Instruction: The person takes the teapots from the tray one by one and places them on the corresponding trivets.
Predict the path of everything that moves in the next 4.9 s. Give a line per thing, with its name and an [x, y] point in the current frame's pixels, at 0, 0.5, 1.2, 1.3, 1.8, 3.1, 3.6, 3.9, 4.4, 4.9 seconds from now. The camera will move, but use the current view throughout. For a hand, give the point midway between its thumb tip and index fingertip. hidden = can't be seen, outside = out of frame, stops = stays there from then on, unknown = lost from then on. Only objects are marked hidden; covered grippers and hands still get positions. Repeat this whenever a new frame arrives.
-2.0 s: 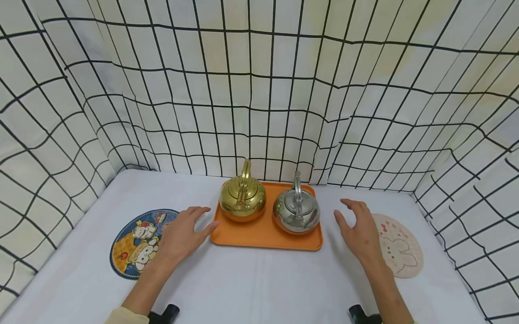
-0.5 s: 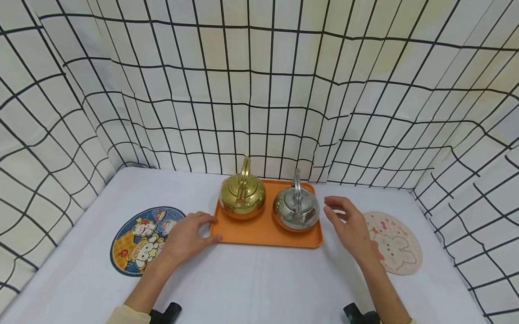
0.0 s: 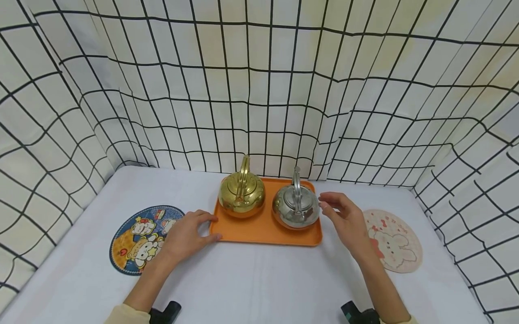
right hand: [310, 199] [306, 200] [296, 202] [295, 202] [294, 201] [285, 196] [288, 196] [288, 196] [291, 194] [295, 192]

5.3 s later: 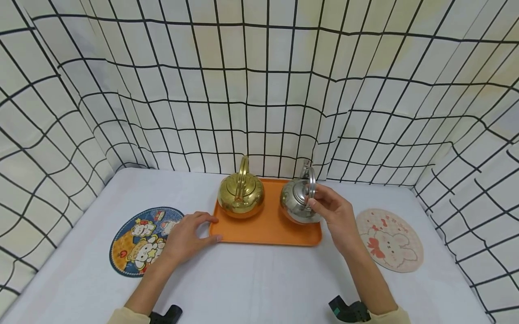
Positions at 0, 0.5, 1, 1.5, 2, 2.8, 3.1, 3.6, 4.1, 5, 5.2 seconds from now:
silver teapot: [302, 200] [307, 199] [312, 202] [319, 204] [325, 205] [335, 209] [338, 209] [344, 210] [354, 213] [371, 216] [374, 217]
right hand: [298, 192] [303, 192] [308, 193] [315, 194] [322, 195] [331, 198] [335, 198] [343, 201] [353, 203] [372, 206] [375, 207]

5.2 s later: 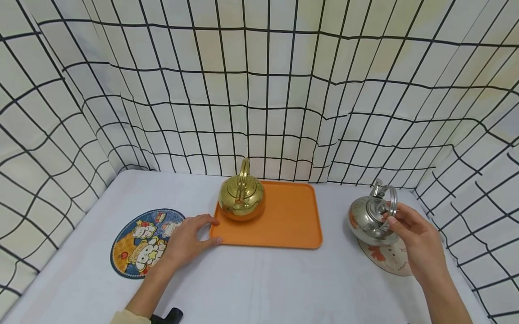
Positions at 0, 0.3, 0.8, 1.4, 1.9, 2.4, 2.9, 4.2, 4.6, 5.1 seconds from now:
silver teapot: [375, 220] [379, 221] [385, 223] [391, 227] [393, 229] [394, 233] [396, 236] stops
right hand: [375, 209] [381, 210] [388, 213] [398, 217] [402, 219] [403, 222] [407, 229] [414, 226] [420, 219] [425, 213]

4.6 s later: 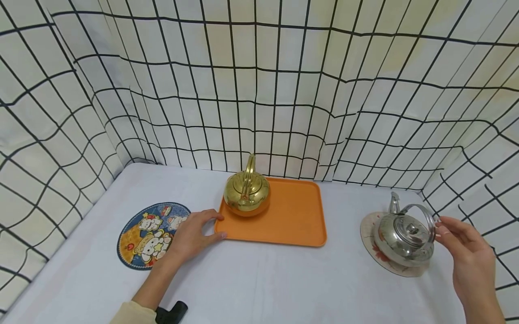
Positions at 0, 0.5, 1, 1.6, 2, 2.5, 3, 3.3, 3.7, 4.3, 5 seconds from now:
right hand: [427, 220] [433, 214] [407, 213] [380, 212] [366, 215] [349, 214] [339, 213] [335, 213] [330, 213] [322, 214] [317, 217]

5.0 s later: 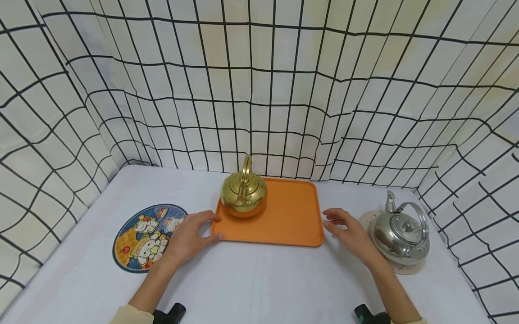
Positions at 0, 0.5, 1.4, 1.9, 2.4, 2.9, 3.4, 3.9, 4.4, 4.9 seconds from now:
left hand: [213, 226] [213, 226] [213, 226] [213, 226] [209, 223] [201, 201] [206, 191] [210, 188] [215, 186] [217, 184]
right hand: [313, 217] [306, 220] [306, 227] stops

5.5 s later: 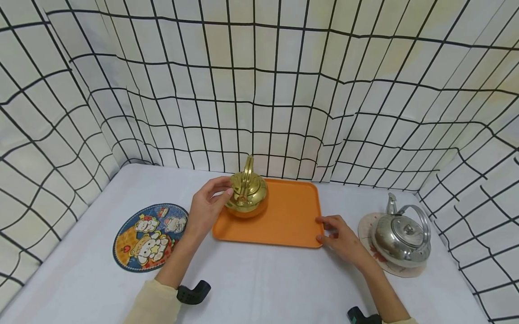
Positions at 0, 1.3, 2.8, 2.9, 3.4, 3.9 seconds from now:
left hand: [222, 184] [233, 185] [236, 182] [236, 182] [235, 183] [232, 181]

